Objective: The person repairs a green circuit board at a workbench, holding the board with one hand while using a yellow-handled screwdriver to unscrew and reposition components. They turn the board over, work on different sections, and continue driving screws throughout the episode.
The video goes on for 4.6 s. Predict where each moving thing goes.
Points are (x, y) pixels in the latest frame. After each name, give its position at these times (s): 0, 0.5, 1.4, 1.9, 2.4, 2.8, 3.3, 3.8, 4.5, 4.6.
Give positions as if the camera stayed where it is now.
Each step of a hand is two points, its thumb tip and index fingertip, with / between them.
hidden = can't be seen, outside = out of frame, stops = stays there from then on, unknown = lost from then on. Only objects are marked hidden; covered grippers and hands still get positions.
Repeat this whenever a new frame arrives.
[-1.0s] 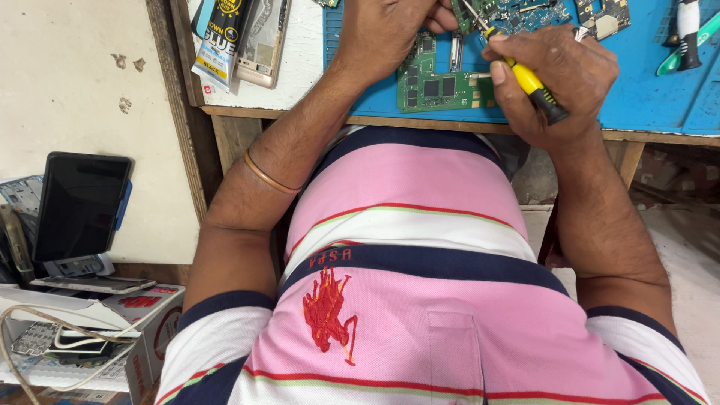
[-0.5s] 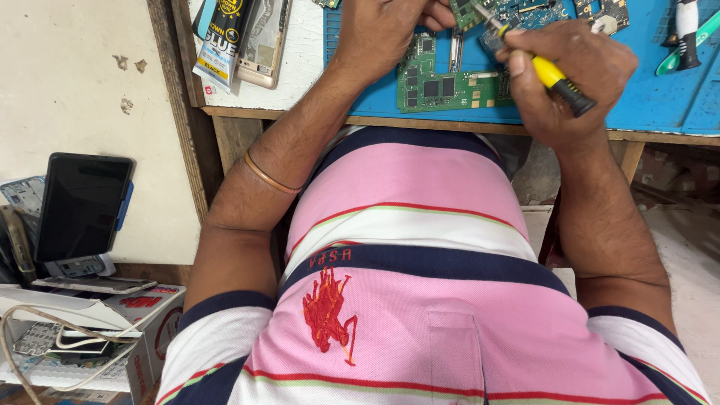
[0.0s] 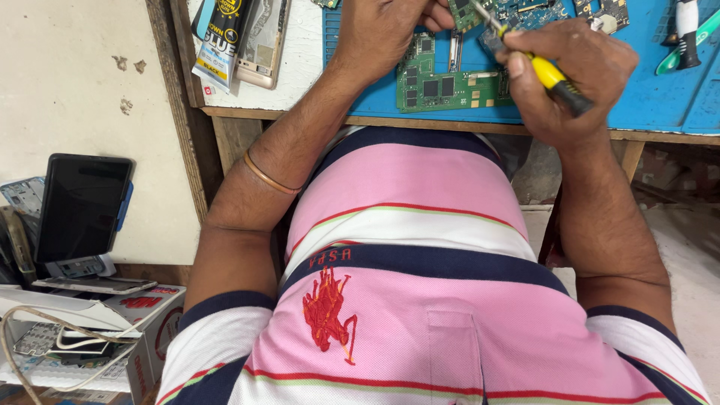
yellow-handled screwdriver: (546, 71) (551, 45) (543, 59) (553, 46) (525, 59) (509, 66) (502, 69) (503, 69) (574, 35) (579, 34)
small green circuit board: (471, 10) (492, 26) (491, 37) (483, 22) (472, 31) (473, 36) (470, 33) (465, 34) (498, 23) (499, 25)
left hand: outside (461, 8)/(471, 15) (465, 17)/(462, 31) outside/(446, 4) (438, 1)/(447, 12) (441, 7)/(452, 18) (446, 3)/(448, 24) (438, 1)/(442, 20) (445, 2)/(455, 12) (449, 6)/(458, 13)
right hand: (524, 52)/(516, 39) (514, 37)/(528, 19) (529, 37)/(527, 33) (521, 34)/(525, 26) (490, 53)/(504, 33) (481, 64)/(494, 44) (474, 65)/(490, 47) (473, 62)/(493, 51) (526, 34)/(541, 23) (529, 36)/(547, 23)

